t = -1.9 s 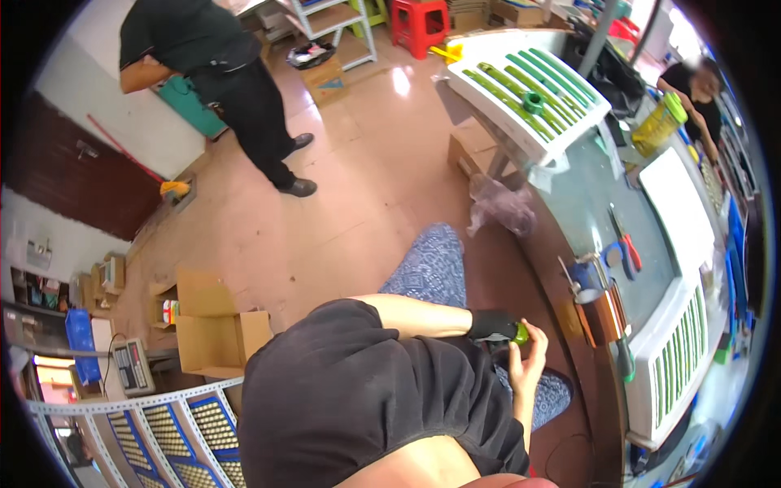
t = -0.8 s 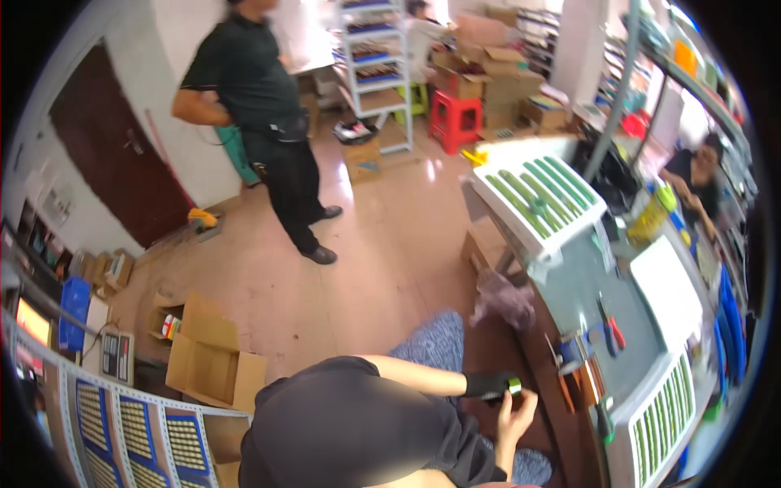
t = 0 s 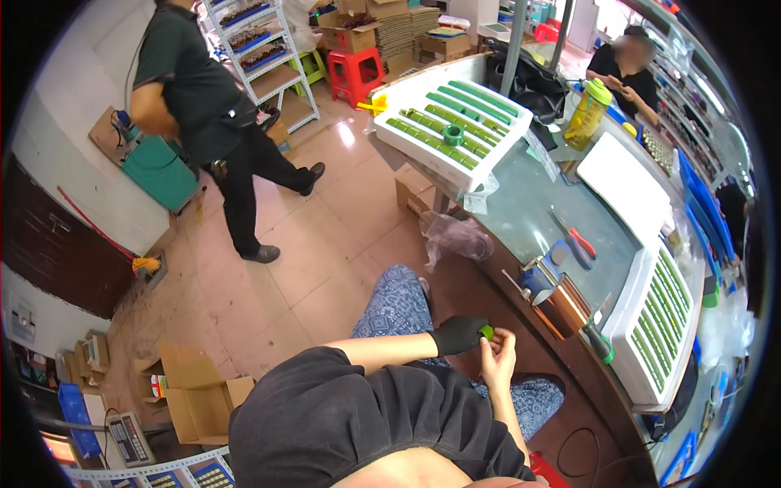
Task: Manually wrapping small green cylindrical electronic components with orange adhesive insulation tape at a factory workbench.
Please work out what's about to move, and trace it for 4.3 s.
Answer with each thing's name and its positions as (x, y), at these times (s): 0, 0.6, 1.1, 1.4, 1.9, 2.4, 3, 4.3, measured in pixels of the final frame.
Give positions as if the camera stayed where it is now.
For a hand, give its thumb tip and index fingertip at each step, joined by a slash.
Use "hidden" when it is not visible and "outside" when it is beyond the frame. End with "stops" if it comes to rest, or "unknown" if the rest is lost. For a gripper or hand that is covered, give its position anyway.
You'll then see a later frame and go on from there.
green cylindrical component: (487, 332) (412, 116) hidden hidden hidden hidden hidden hidden
green cylindrical component: hidden hidden hidden hidden hidden hidden (494, 367) (510, 331)
left hand: (484, 339)/(485, 329) (427, 130)/(410, 122) (432, 105)/(422, 97) (424, 108)/(417, 109) (471, 110)/(462, 102) (466, 101)/(462, 96) (481, 342)/(486, 330) (501, 344)/(501, 337)
right hand: (484, 339)/(495, 331) (482, 358)/(482, 352) (481, 368)/(481, 364) (477, 367)/(478, 366) (477, 368)/(477, 365) (479, 369)/(478, 367) (506, 357)/(496, 350) (520, 328)/(509, 321)

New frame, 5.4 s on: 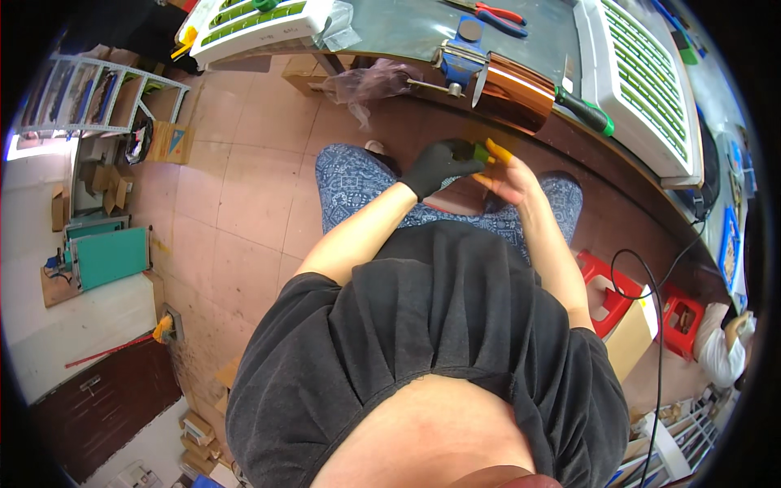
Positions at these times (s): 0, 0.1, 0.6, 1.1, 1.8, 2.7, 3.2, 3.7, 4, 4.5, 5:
green cylindrical component: (481, 154) (481, 155) (484, 154) (476, 152) (494, 143) (480, 176) (478, 172) (482, 179) (476, 177) stops
left hand: (480, 167)/(475, 154) (480, 168)/(475, 154) (481, 168)/(478, 150) (479, 173)/(477, 154) (494, 154)/(488, 144) (479, 182)/(470, 177) (463, 174)/(463, 171) (430, 175)/(432, 175) (465, 180)/(463, 170) (475, 171)/(479, 168) (466, 177)/(465, 166)
right hand: (493, 143)/(478, 142) (495, 143)/(479, 143) (494, 144)/(476, 148) (483, 163)/(485, 153) (491, 158)/(493, 143) (476, 186)/(478, 177) (473, 183)/(473, 174) (467, 180)/(467, 170) (474, 186)/(472, 177) stops

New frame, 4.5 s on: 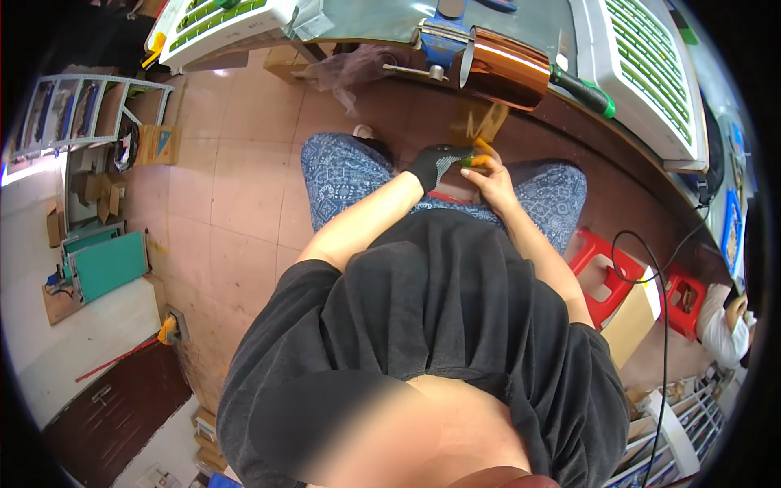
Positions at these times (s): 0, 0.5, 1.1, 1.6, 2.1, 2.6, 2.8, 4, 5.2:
left hand: (466, 155)/(471, 151) (458, 161)/(456, 149) (447, 164)/(455, 162) (452, 165)/(457, 155) (463, 166)/(457, 147) (461, 167)/(456, 143) (436, 158)/(434, 145) (447, 164)/(448, 158) (465, 166)/(460, 155)

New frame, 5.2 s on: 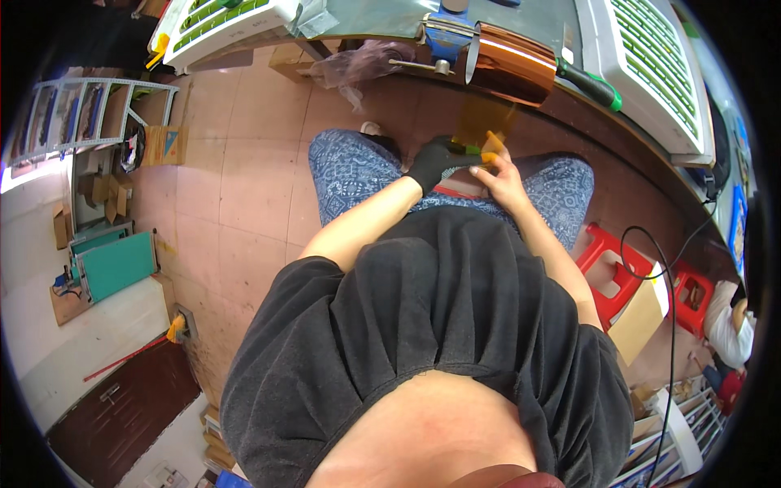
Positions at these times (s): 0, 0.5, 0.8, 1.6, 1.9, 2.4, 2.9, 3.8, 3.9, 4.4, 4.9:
green cylindrical component: (473, 150) (475, 145) (477, 144) (480, 145) (453, 140) (459, 146) (466, 152) (466, 154) (466, 154) (467, 154) (446, 163)
small metal cutting blade: (567, 46) (567, 46) (567, 46) (567, 46) (567, 46) (570, 40) (563, 83) (473, 158) (470, 155) (471, 151) (555, 108)
left hand: (473, 160)/(468, 149) (472, 151)/(459, 130) (472, 155)/(467, 138) (471, 142)/(479, 136) (461, 146)/(462, 136) (464, 157)/(471, 150) (463, 159)/(474, 155) (470, 152)/(476, 152) (469, 151)/(474, 153) (470, 146)/(473, 153) (449, 164)/(455, 162)
right hand: (473, 170)/(475, 159) (474, 162)/(475, 154) (475, 161)/(476, 153) (479, 159)/(487, 150) (553, 128)/(558, 114) (552, 68)/(567, 55) (567, 86)/(580, 80) (496, 169)/(501, 166) (494, 167)/(498, 165) (495, 162)/(498, 161) (565, 133)/(567, 125)

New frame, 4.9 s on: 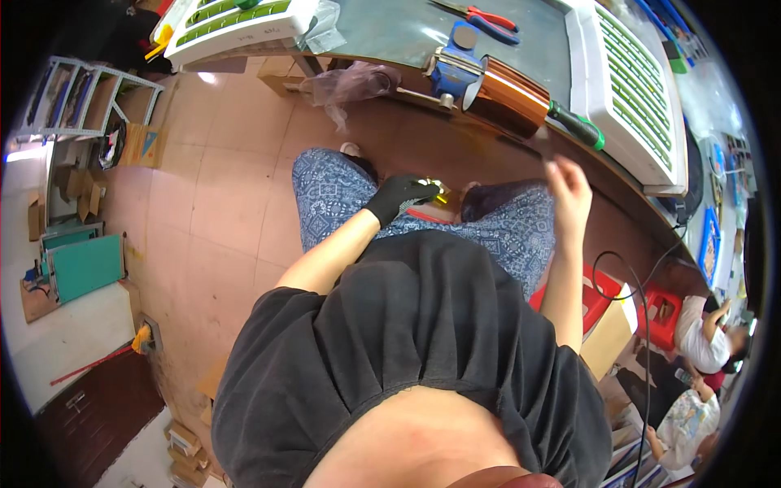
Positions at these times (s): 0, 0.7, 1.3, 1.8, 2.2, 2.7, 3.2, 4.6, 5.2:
green cylindrical component: (431, 188) (460, 193) (468, 196) (470, 191) (469, 188) (467, 200) (479, 195) (468, 208) (474, 190)
small metal cutting blade: (543, 144) (557, 85) stops
left hand: (433, 189)/(439, 187) (454, 204)/(459, 192) (459, 201)/(459, 190) (455, 190)/(460, 188) (454, 184)/(460, 182) (457, 197)/(457, 193) (463, 211)/(468, 196) (466, 219)/(469, 198) (465, 204)/(468, 197)
right hand: (548, 166)/(550, 158) (497, 178)/(487, 173) (472, 202)/(464, 189) (461, 202)/(474, 177) (461, 198)/(477, 179) (473, 209)/(465, 189) (476, 208)/(479, 185) (487, 204)/(467, 195) (499, 184)/(470, 179)

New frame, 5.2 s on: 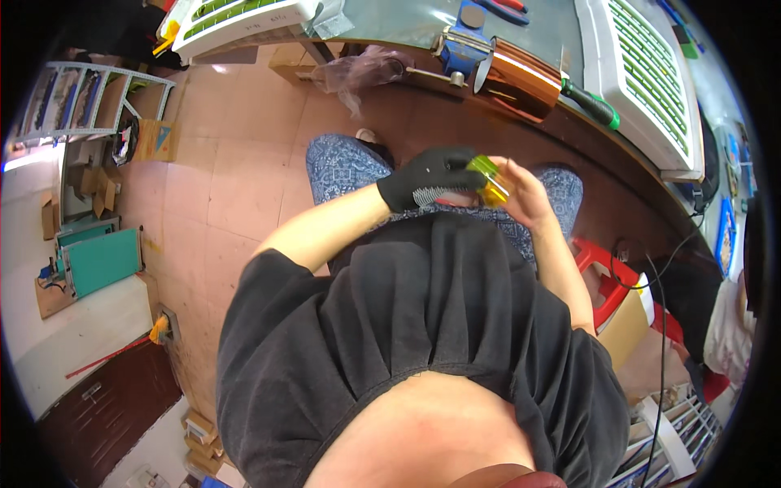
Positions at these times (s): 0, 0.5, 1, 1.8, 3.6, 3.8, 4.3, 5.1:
green cylindrical component: (484, 172) (492, 159) (483, 173) (484, 165) (478, 187) (492, 168) (469, 173) (418, 152)
left hand: (475, 187)/(479, 180) (460, 166)/(465, 145) (469, 186)/(475, 167) (473, 175)/(474, 163) (461, 205)/(461, 195) (462, 168)/(462, 159) (468, 179)/(466, 172) (421, 157)/(422, 140)
right hand: (510, 167)/(481, 161) (487, 181)/(484, 143) (481, 196)/(479, 160) (471, 182)/(483, 155) (483, 178)/(468, 174) (508, 162)/(483, 152) (471, 186)/(464, 159) (418, 162)/(423, 141)

